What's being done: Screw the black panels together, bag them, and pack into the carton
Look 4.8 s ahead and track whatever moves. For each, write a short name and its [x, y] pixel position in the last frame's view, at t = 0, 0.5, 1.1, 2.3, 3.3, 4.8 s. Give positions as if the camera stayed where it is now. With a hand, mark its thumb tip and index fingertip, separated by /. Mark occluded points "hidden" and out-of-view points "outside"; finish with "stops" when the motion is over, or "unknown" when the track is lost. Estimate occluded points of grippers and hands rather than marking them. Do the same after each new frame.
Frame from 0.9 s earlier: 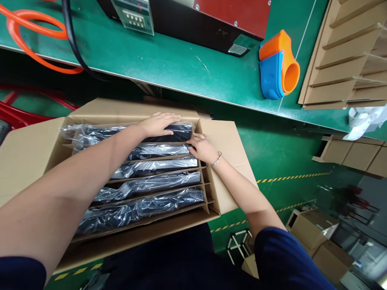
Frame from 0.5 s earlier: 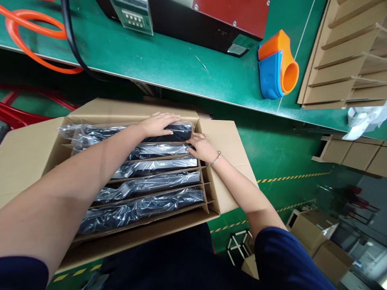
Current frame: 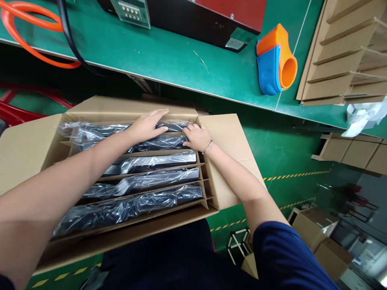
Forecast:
black panel in clear plastic bag: [138, 145] [131, 146] [130, 149] [133, 145] stops
black panel in clear plastic bag: [132, 184] [132, 184] [132, 184] [132, 184] [119, 186] [122, 186]
left hand: [167, 129]/[169, 114] [169, 148]/[174, 147] [171, 152]/[179, 148] [174, 133]/[175, 134] [167, 176]/[170, 169] [167, 179]/[171, 163]
right hand: [184, 144]/[183, 132] [181, 146]/[182, 140] [184, 159]/[185, 158] [181, 167]/[185, 156] [182, 160]/[181, 146] [187, 176]/[187, 167]

